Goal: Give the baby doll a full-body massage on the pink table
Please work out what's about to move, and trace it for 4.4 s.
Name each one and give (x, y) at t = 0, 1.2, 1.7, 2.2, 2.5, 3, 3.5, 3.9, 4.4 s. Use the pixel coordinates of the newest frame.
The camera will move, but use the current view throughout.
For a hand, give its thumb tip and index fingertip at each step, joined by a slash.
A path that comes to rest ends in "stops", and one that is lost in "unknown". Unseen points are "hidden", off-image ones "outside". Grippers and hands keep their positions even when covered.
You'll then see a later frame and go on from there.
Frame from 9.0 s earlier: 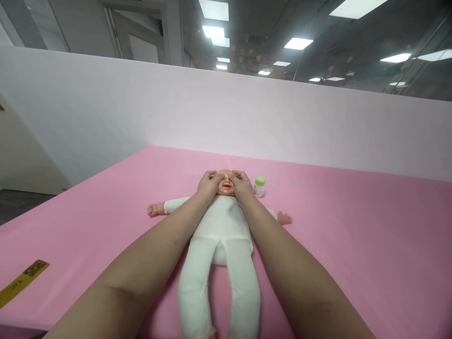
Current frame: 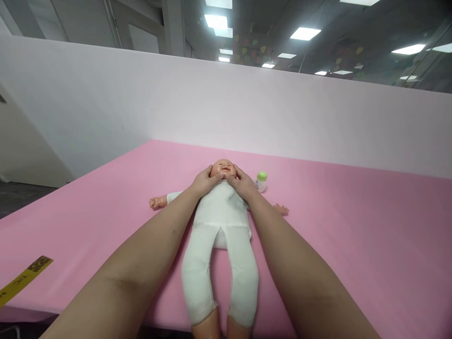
right hand: (228, 174)/(235, 164) (259, 181)/(273, 164) (252, 186)/(256, 170) (256, 186)/(259, 169) (258, 183)/(260, 169) (179, 228)/(185, 181) (183, 258)/(187, 204) (189, 234)/(196, 193) (176, 262)/(185, 205)

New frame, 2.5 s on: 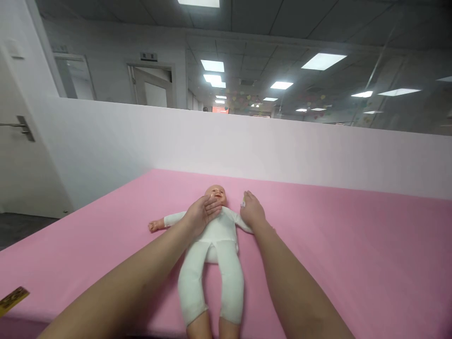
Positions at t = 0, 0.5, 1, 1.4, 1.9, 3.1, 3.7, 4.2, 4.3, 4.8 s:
left hand: (212, 195)/(217, 199) (187, 195)/(204, 197) (179, 195)/(197, 198) (187, 197)/(207, 201) (181, 195)/(203, 197) (184, 195)/(204, 199) (187, 196)/(205, 199) (178, 193)/(197, 196) (176, 193)/(195, 194) (189, 197)/(209, 200)
right hand: (245, 205)/(246, 192) (173, 240)/(180, 202) (175, 266)/(182, 221) (182, 246)/(189, 212) (169, 267)/(180, 221) (179, 252)/(189, 213) (171, 264)/(184, 216) (177, 260)/(186, 217) (173, 266)/(182, 220) (176, 256)/(187, 212)

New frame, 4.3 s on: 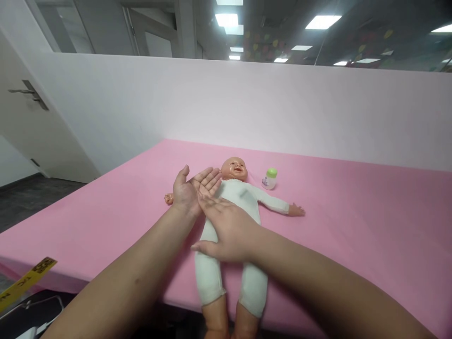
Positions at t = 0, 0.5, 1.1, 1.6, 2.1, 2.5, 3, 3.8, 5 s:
left hand: (190, 165)/(212, 167) (206, 170)/(229, 175) (192, 167)/(213, 168) (206, 172)/(229, 177) (228, 186)/(227, 179) (229, 191)/(226, 182) (226, 201)/(227, 199) (236, 192)/(238, 184) (226, 191)/(231, 181)
right hand: (192, 247)/(199, 197) (195, 236)/(204, 187) (177, 259)/(192, 200) (198, 232)/(214, 188) (236, 250)/(223, 241) (231, 219)/(229, 194) (243, 197)/(243, 186) (243, 196)/(241, 186) (236, 208)/(236, 188)

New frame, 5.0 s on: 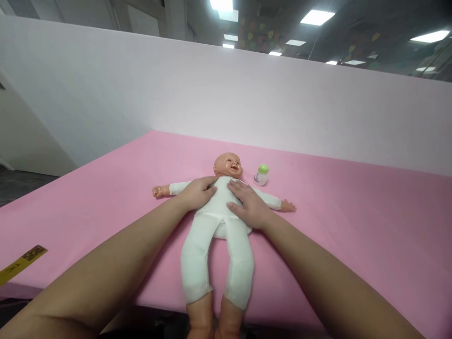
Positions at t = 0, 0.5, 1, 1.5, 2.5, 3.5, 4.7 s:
left hand: (217, 188)/(222, 177) (216, 192)/(223, 193) (228, 207)/(240, 203) (223, 190)/(224, 177) (218, 189)/(216, 181) (233, 202)/(237, 187) (218, 185)/(218, 186)
right hand: (228, 204)/(227, 184) (234, 195)/(237, 181) (237, 194)/(237, 182) (238, 196)/(237, 183) (237, 196)/(236, 182) (238, 196)/(237, 185) (227, 208)/(220, 193)

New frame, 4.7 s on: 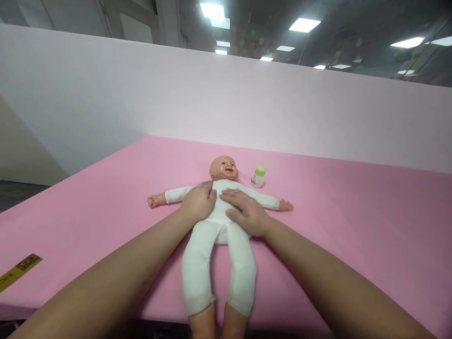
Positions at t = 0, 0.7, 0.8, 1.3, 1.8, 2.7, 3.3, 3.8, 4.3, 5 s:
left hand: (215, 189)/(216, 190) (241, 237)/(253, 231) (245, 241)/(259, 226) (230, 200)/(232, 187) (216, 190)/(216, 184) (190, 197)/(188, 191) (177, 187)/(167, 178) (170, 179)/(166, 174) (167, 175)/(168, 180) (173, 181)/(171, 177)
right hand: (226, 212)/(219, 197) (237, 196)/(234, 184) (237, 196)/(234, 184) (244, 196)/(237, 186) (225, 278)/(217, 268) (263, 206)/(266, 202) (270, 200)/(274, 195) (277, 189)/(279, 183) (276, 189)/(278, 189) (275, 197)/(274, 192)

